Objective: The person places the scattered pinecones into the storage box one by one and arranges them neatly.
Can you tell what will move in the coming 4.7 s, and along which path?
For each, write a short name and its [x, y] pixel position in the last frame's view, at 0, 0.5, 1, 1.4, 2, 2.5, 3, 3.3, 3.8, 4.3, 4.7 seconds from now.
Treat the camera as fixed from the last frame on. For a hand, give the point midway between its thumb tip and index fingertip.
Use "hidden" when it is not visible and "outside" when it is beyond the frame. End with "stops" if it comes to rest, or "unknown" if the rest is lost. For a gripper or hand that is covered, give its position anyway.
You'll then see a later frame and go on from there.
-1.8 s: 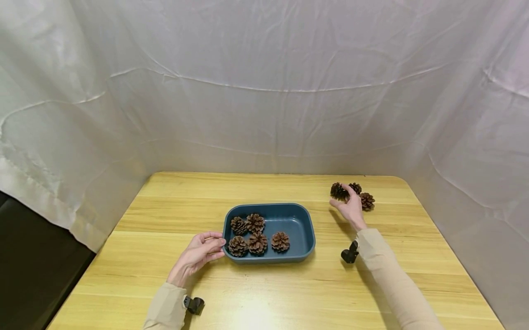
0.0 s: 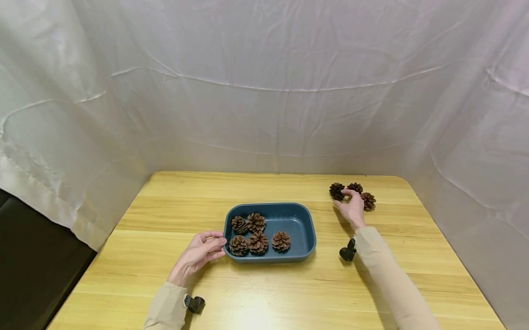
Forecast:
dark brown pinecone: [337, 192] [338, 191] [333, 189] [331, 191] [326, 193] [325, 193] [326, 196] [325, 196] [325, 193] [323, 189] [317, 190]
right hand: [340, 196] [339, 196] [336, 193] [332, 195] [332, 196] [328, 191] [328, 196] [328, 192] [326, 191] [322, 186] [315, 186]

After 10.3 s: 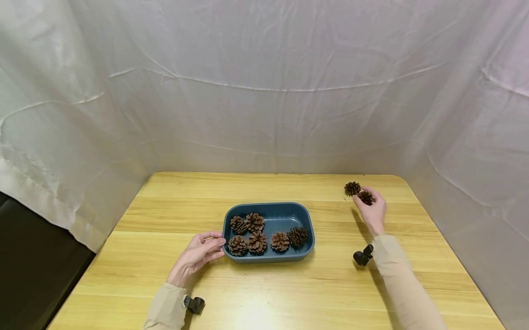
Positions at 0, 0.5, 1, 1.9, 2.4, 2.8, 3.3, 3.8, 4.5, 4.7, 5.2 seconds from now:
reddish-brown open pinecone: [365, 198] [364, 199] [365, 199] [364, 203] [360, 203] [352, 198] [336, 193] [320, 194] [299, 200] [294, 202] [285, 206]
right hand: [359, 192] [363, 194] [364, 194] [361, 197] [360, 195] [354, 191] [338, 187] [321, 189] [300, 195] [296, 197] [284, 202]

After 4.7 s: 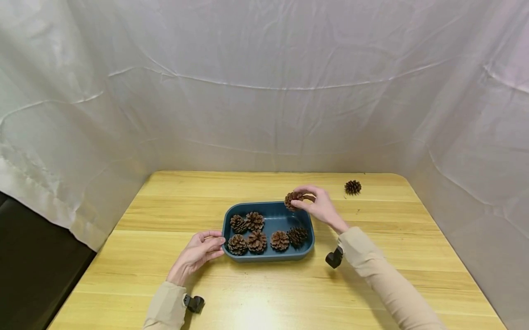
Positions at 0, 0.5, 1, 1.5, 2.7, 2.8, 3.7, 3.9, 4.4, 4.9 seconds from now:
reddish-brown open pinecone: [293, 201] [285, 205] [279, 209] [277, 212] [280, 223] stops
right hand: [296, 196] [284, 201] [278, 205] [275, 208] [302, 192] [305, 191] [341, 187] [345, 187] stops

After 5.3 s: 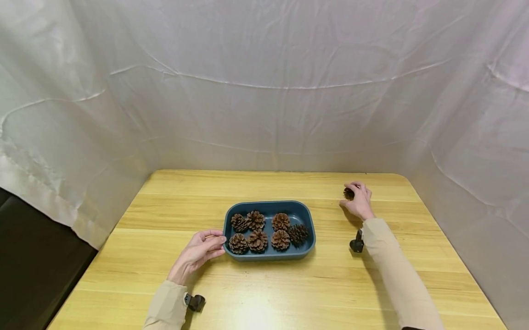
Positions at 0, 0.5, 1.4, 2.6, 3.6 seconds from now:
small brown pinecone: [350, 192] [349, 194] [341, 189] [317, 188] [302, 195]
right hand: [345, 193] [346, 196] [339, 189] [318, 182] [305, 192]

